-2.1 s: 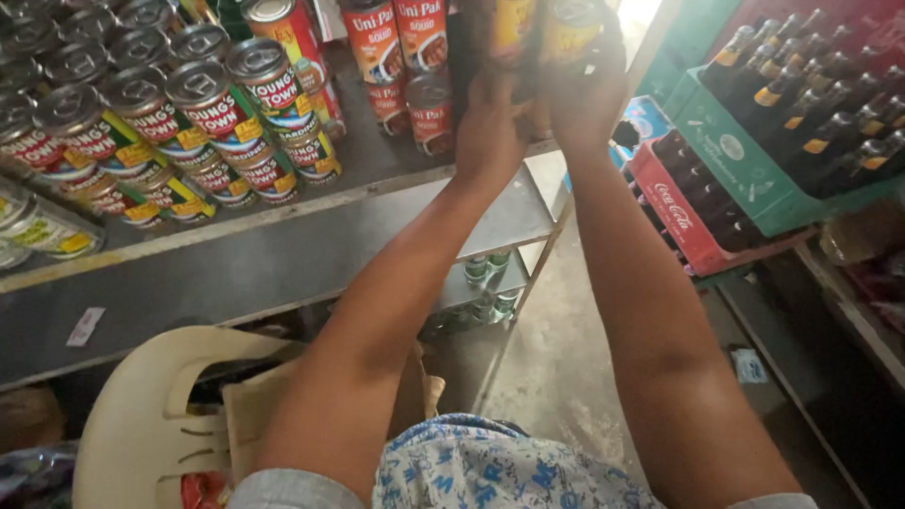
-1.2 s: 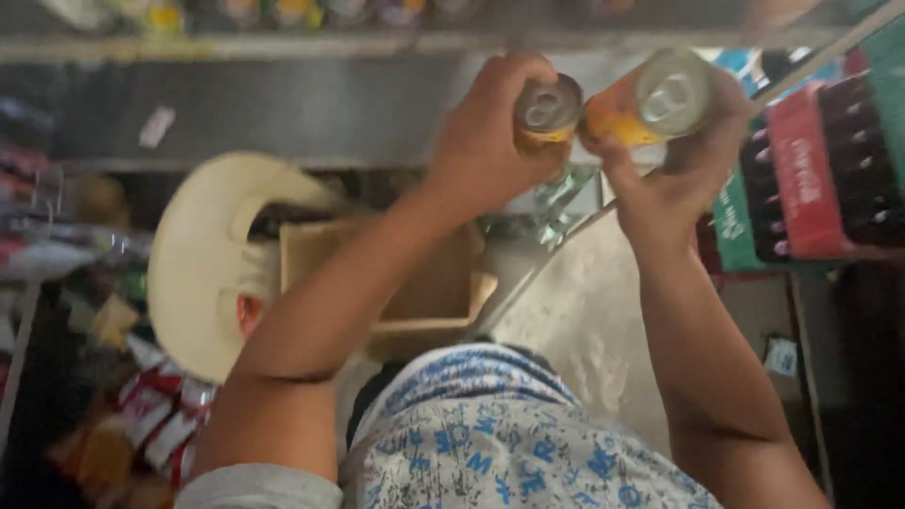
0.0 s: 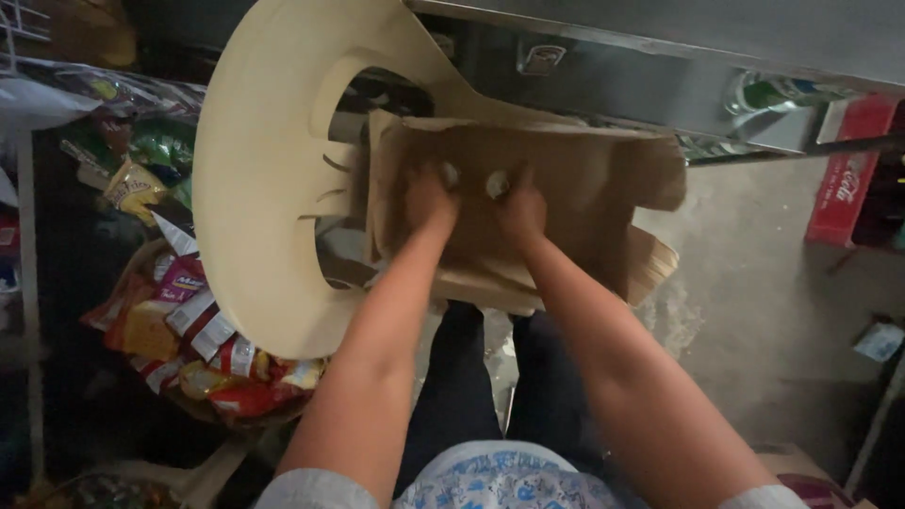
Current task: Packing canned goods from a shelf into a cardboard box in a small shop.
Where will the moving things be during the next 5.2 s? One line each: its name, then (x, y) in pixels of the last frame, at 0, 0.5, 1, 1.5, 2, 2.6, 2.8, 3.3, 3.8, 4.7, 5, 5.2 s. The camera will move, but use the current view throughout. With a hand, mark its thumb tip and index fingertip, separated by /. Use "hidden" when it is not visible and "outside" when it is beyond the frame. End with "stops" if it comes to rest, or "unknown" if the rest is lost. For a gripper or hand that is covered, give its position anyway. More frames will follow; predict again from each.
yellow-labelled food can: (448, 177) (452, 156) (447, 156) (490, 133) stops
yellow-labelled food can: (498, 185) (483, 168) (473, 170) hidden hidden hidden hidden hidden hidden hidden (522, 139) (522, 139)
yellow-labelled food can: hidden hidden hidden hidden hidden hidden hidden hidden hidden (520, 154) (490, 177) (489, 173)
yellow-labelled food can: hidden hidden hidden hidden hidden hidden hidden hidden hidden (601, 174) (536, 185) (518, 184)
left hand: (458, 195)/(430, 162) (461, 169)/(437, 132) (442, 165)/(436, 144) (489, 187)/(494, 164) (783, 137)/(863, 57) unknown
right hand: (485, 194)/(523, 160) (467, 174)/(495, 149) (461, 184)/(493, 148) (495, 168)/(501, 158) (855, 76)/(864, 55) unknown

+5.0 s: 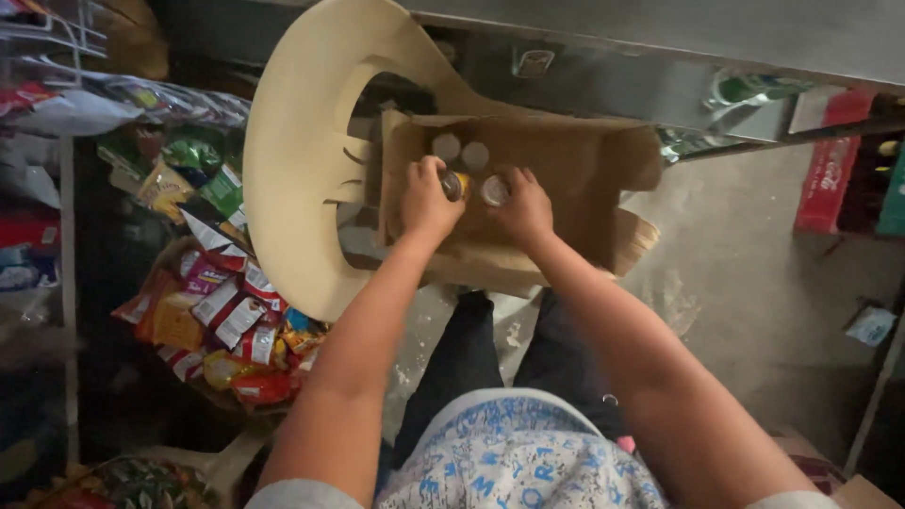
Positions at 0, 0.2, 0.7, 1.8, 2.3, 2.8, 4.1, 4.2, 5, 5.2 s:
yellow-labelled food can: (454, 185) (457, 183) (458, 169) (416, 205) stops
yellow-labelled food can: (495, 192) (486, 194) (482, 181) hidden (481, 162) stops
yellow-labelled food can: hidden hidden hidden hidden hidden hidden hidden hidden (584, 182) (469, 199)
yellow-labelled food can: hidden hidden hidden hidden hidden hidden hidden hidden (639, 150) (517, 196)
left hand: (466, 193)/(441, 161) (462, 201)/(440, 160) (453, 170)/(447, 155) (482, 190)/(480, 180) (756, 149)/(759, 143) outside outside outside (560, 178)/(535, 103) (474, 208)/(453, 170)
right hand: (489, 208)/(501, 172) (476, 208)/(505, 175) (479, 189)/(499, 160) (481, 192)/(491, 185) (707, 136)/(718, 126) outside unknown

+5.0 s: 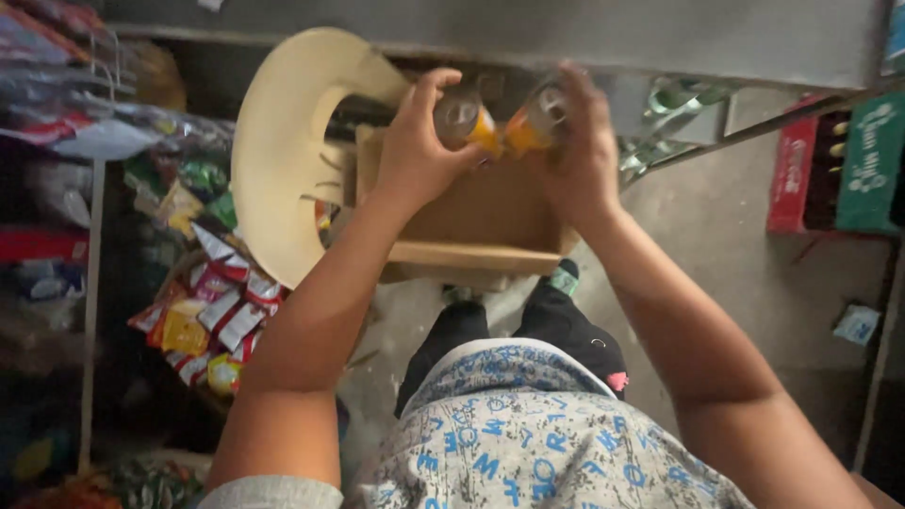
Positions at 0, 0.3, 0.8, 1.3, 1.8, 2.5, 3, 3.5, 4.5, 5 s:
yellow-labelled food can: (465, 123) (431, 179) (435, 179) (437, 179) (439, 180) (444, 208) stops
yellow-labelled food can: (539, 119) (474, 179) (476, 203) (465, 199) (469, 197) hidden hidden hidden hidden (473, 211)
left hand: (484, 145)/(453, 83) (443, 193)/(425, 161) (438, 195)/(431, 170) (432, 183)/(427, 164) (424, 184)/(426, 182) (587, 114)/(599, 94) outside outside outside outside
right hand: (537, 151)/(566, 73) (467, 199)/(475, 152) (474, 202)/(492, 184) (461, 201)/(475, 191) (479, 208)/(492, 197) (596, 102)/(591, 98) outside outside outside outside

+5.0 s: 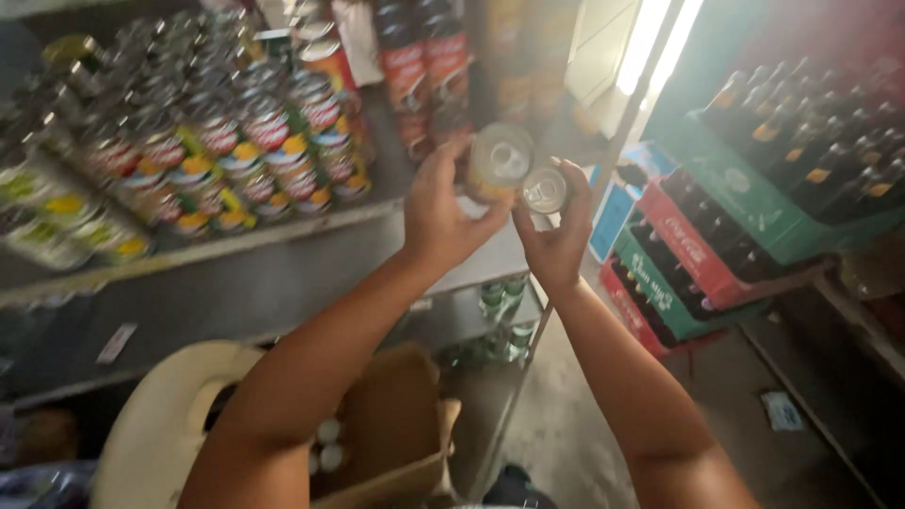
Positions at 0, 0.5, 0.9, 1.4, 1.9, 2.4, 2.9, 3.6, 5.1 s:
yellow-labelled food can: (498, 161) (309, 341) (293, 433) (322, 469) (325, 469) (326, 480) hidden hidden hidden
yellow-labelled food can: (543, 192) (366, 334) (324, 420) (340, 453) (347, 457) (337, 471) (345, 473) (339, 484) hidden
left hand: (506, 196)/(468, 139) (324, 368)/(294, 313) (310, 447)/(276, 416) (326, 491)/(307, 447) (331, 485)/(318, 457) (330, 492)/(315, 468) (318, 496)/(319, 488) (324, 479)/(325, 470) (561, 175)/(548, 113)
right hand: (516, 201)/(563, 162) (368, 344)/(388, 293) (341, 437)/(337, 393) (345, 466)/(355, 426) (351, 476)/(363, 417) (346, 489)/(349, 441) (366, 466)/(361, 448) (360, 487)/(353, 461) (575, 131)/(570, 121)

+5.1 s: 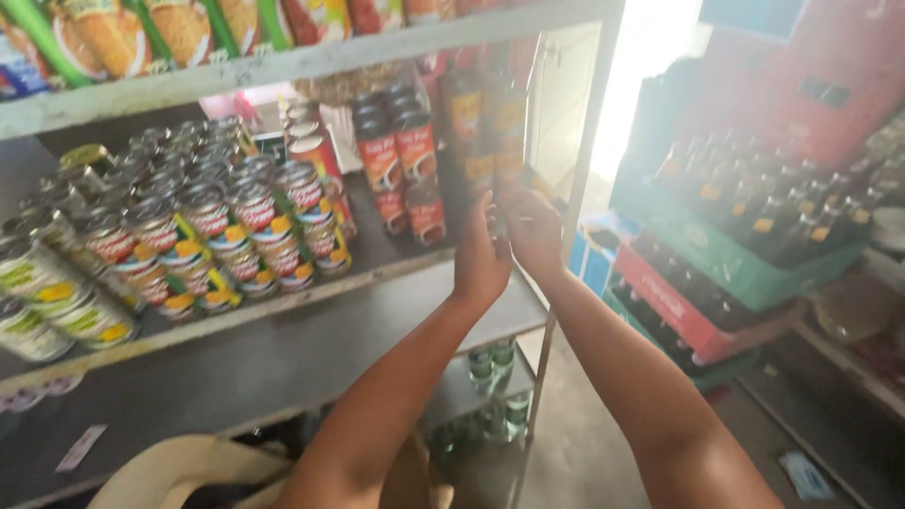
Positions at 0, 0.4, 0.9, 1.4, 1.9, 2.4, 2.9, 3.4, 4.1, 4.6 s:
yellow-labelled food can: hidden hidden (486, 153) (488, 173) (496, 236) (401, 388) (353, 471) (353, 460) (355, 447) (355, 447)
yellow-labelled food can: hidden (513, 96) (515, 91) (512, 106) (532, 153) (452, 339) (395, 447) (401, 454) (389, 486) (380, 484)
left hand: (501, 236)/(485, 193) (524, 161)/(493, 120) (508, 167)/(488, 144) (508, 185)/(498, 169) (514, 249)/(497, 239) (416, 404)/(382, 401) (368, 480)/(342, 453) (365, 472)/(346, 446) (351, 476)/(350, 461) (346, 483)/(345, 458)
right hand: (506, 204)/(502, 197) (510, 139)/(547, 100) (500, 120)/(537, 84) (496, 124)/(526, 88) (499, 184)/(535, 142) (436, 368)/(484, 310) (385, 467)/(403, 423) (396, 472)/(414, 431) (378, 496)/(395, 465) (388, 489)/(393, 495)

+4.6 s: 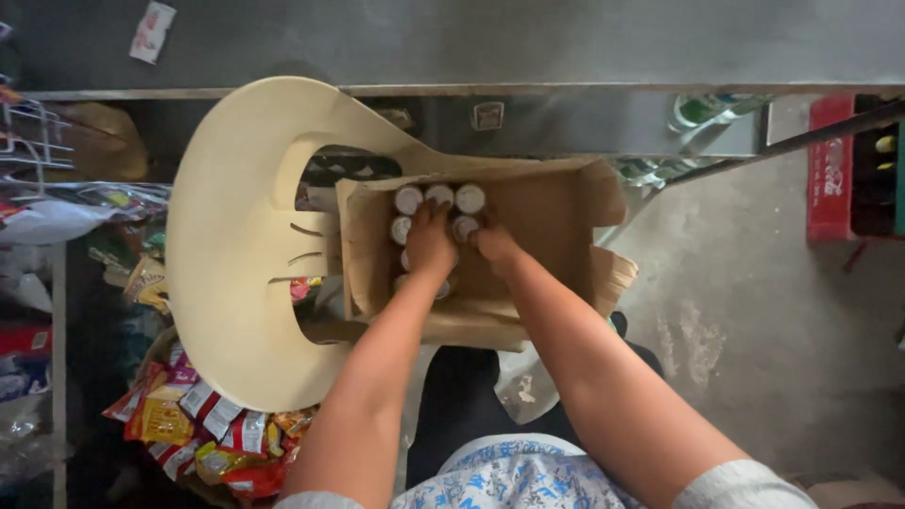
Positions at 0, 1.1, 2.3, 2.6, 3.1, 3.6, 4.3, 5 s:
yellow-labelled food can: (465, 228) hidden hidden hidden hidden hidden hidden (449, 202)
yellow-labelled food can: hidden hidden outside hidden hidden outside (506, 265) (482, 264)

